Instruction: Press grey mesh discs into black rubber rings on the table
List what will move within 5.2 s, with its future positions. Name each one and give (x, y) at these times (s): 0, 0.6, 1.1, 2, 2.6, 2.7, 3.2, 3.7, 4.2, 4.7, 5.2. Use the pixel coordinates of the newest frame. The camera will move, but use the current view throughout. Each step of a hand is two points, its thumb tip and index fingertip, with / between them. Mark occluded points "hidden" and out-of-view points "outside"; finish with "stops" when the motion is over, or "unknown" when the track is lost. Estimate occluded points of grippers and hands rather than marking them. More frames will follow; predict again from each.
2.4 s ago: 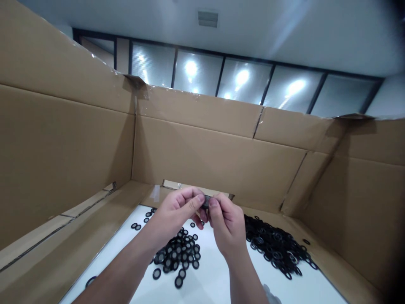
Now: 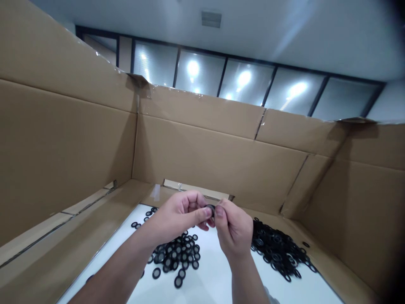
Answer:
black rubber ring with grey mesh insert: (211, 211) (206, 209) (208, 204) (199, 214) (203, 214) (202, 215) (197, 211) (200, 220) (194, 218) (197, 213) (191, 220)
left hand: (215, 211)/(206, 217) (212, 211)/(208, 216) (214, 201)/(211, 208) (204, 215)/(200, 219) (208, 215)/(199, 218) (207, 217)/(197, 219) (200, 212)/(194, 213) (205, 223)/(194, 222) (200, 220)/(193, 222) (202, 215)/(194, 220) (196, 221)/(182, 225)
right hand: (217, 207)/(217, 226) (211, 201)/(215, 222) (215, 198)/(213, 220) (207, 207)/(213, 226) (209, 207)/(213, 230) (207, 208)/(212, 231) (217, 204)/(216, 223) (206, 210)/(212, 233) (201, 211)/(204, 229) (203, 208)/(210, 230) (198, 214)/(205, 238)

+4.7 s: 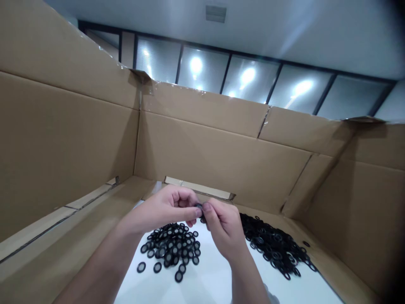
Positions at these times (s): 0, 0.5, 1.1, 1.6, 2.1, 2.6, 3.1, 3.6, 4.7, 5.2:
black rubber ring with grey mesh insert: (199, 209) (193, 216) (192, 216) (199, 212) (199, 215) (199, 209) (204, 212) (204, 209) (205, 204) (203, 202)
left hand: (203, 211)/(196, 216) (198, 217)/(184, 220) (199, 216)/(187, 218) (204, 218)/(194, 221) (204, 215)/(190, 219) (205, 214)/(192, 219) (205, 211)/(197, 215) (209, 215)/(195, 217) (208, 204)/(207, 207) (207, 202)/(204, 192)
right hand: (204, 204)/(211, 226) (199, 210)/(206, 234) (200, 211)/(204, 232) (204, 209)/(211, 228) (208, 209)/(212, 229) (205, 211)/(209, 224) (209, 207)/(213, 223) (208, 208)/(216, 230) (208, 210)/(205, 195) (206, 209)/(201, 196)

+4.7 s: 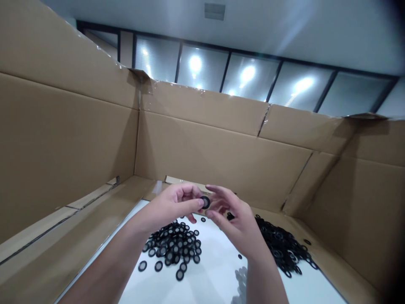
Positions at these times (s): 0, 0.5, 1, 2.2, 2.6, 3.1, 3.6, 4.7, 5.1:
black rubber ring with grey mesh insert: (205, 203) (204, 201) (204, 201) (213, 199) (210, 204) (213, 202) (211, 199) (204, 198) (204, 198)
left hand: (208, 203)/(207, 206) (207, 201)/(205, 191) (207, 200)/(204, 189) (213, 194)/(209, 209) (209, 197)/(206, 214) (215, 204)/(207, 219) (208, 196)/(203, 210) (209, 196)/(204, 200) (206, 198)/(205, 202)
right hand: (209, 209)/(205, 194) (207, 208)/(201, 195) (207, 206)/(202, 196) (220, 190)/(217, 209) (216, 197)/(217, 217) (219, 198)/(214, 215) (217, 197)/(211, 213) (215, 196)/(207, 197) (209, 204)/(201, 192)

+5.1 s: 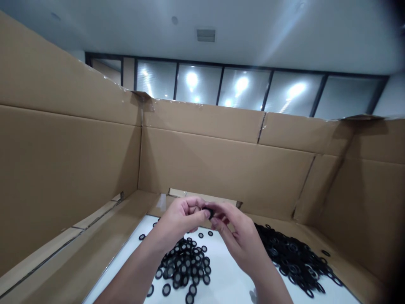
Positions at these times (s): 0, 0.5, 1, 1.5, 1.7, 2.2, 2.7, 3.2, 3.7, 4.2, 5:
black rubber ring with grey mesh insert: (209, 213) (209, 213) (208, 211) (209, 213) (210, 214) (209, 212) (208, 212) (208, 212) (193, 219) (221, 264) (239, 257)
left hand: (211, 212)/(210, 216) (212, 212)/(208, 219) (211, 210)/(208, 215) (214, 212)/(211, 217) (214, 212)/(210, 218) (212, 211)/(211, 215) (212, 212)/(206, 218) (212, 212)/(205, 218) (199, 215)/(194, 220) (197, 211)/(194, 217) (202, 220)/(198, 228)
right hand: (214, 218)/(205, 206) (212, 218)/(212, 210) (213, 217)/(212, 204) (212, 218)/(209, 209) (211, 220)/(210, 206) (210, 218)/(206, 206) (212, 217)/(209, 208) (208, 218)/(214, 208) (254, 204)/(254, 206) (259, 239)/(259, 239) (239, 252)/(242, 255)

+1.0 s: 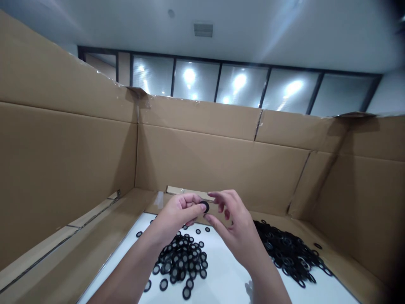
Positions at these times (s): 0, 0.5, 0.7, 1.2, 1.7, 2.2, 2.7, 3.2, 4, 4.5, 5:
black rubber ring with grey mesh insert: (204, 207) (205, 209) (206, 210) (205, 208) (204, 208) (204, 208) (190, 216) (216, 259) (234, 251) (191, 238) hidden
left hand: (207, 206)/(204, 211) (210, 208)/(207, 213) (209, 208)/(206, 214) (208, 207)/(207, 211) (208, 208)/(202, 214) (208, 208)/(201, 214) (195, 212)/(191, 216) (194, 208)/(190, 214) (199, 216)/(195, 224) (198, 218)/(194, 225) (209, 226)/(204, 230)
right hand: (209, 213)/(208, 200) (208, 214)/(205, 205) (207, 216)/(206, 202) (206, 214)/(202, 202) (208, 213)/(205, 204) (204, 214)/(210, 204) (250, 200)/(250, 202) (255, 234)/(254, 234) (235, 247)/(238, 249) (198, 236)/(199, 240) (210, 220)/(214, 226)

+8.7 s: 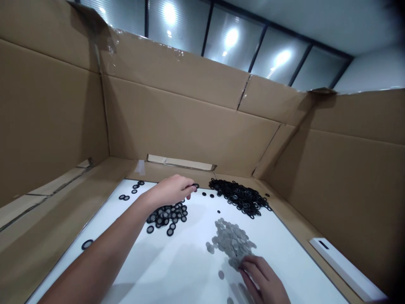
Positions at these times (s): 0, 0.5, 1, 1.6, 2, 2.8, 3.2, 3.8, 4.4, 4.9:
black rubber ring: (195, 186) (193, 185) (197, 180) (192, 168) (196, 172) (198, 170) (197, 169) (198, 177) (195, 176) (199, 176)
grey mesh disc: hidden hidden (228, 204) (194, 168) (198, 171) (198, 171) (197, 169) (198, 177) (195, 176) (199, 176)
left hand: (197, 188)/(191, 197) (195, 186)/(187, 196) (200, 183)/(193, 190) (195, 172)/(197, 172) (198, 176)/(200, 177) (201, 173)/(199, 179) (199, 169)/(198, 178) (202, 178)/(195, 185) (201, 180)/(198, 185) (202, 175)/(199, 182)
right hand: (243, 274)/(238, 271) (229, 271)/(222, 278) (229, 203)/(227, 207) (199, 166)/(198, 170) (203, 169)/(201, 175) (203, 170)/(202, 177) (207, 165)/(206, 171) (203, 171)/(212, 188) (200, 172)/(206, 188) (204, 172)/(207, 188)

